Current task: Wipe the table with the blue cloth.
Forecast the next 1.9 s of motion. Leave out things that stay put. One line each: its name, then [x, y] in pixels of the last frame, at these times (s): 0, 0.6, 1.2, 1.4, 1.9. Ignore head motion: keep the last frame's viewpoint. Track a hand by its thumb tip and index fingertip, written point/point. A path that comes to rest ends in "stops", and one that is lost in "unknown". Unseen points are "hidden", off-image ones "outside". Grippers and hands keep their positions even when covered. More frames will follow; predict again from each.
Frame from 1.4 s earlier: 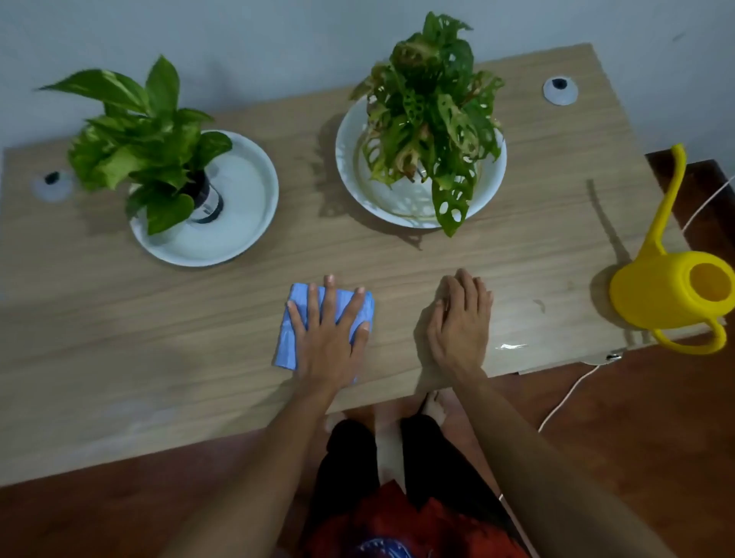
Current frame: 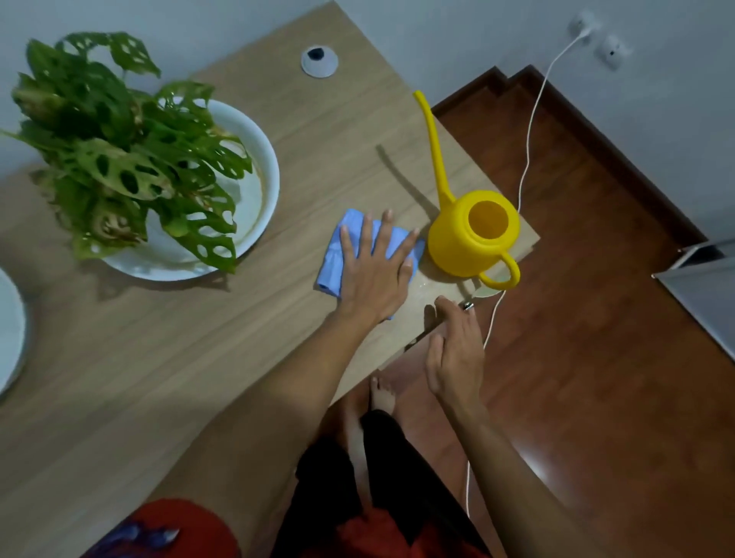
folded blue cloth: [367, 260] [313, 352] [148, 453] [102, 480] outside
left hand: [405, 260]/[411, 230] [366, 360]/[364, 317] [189, 430]/[177, 394] [139, 450]/[123, 416] [4, 518]/outside
right hand: [442, 336]/[438, 301] [379, 323]/[374, 306] [209, 382]/[203, 350] [179, 399]/[174, 361] [158, 410]/[154, 371]

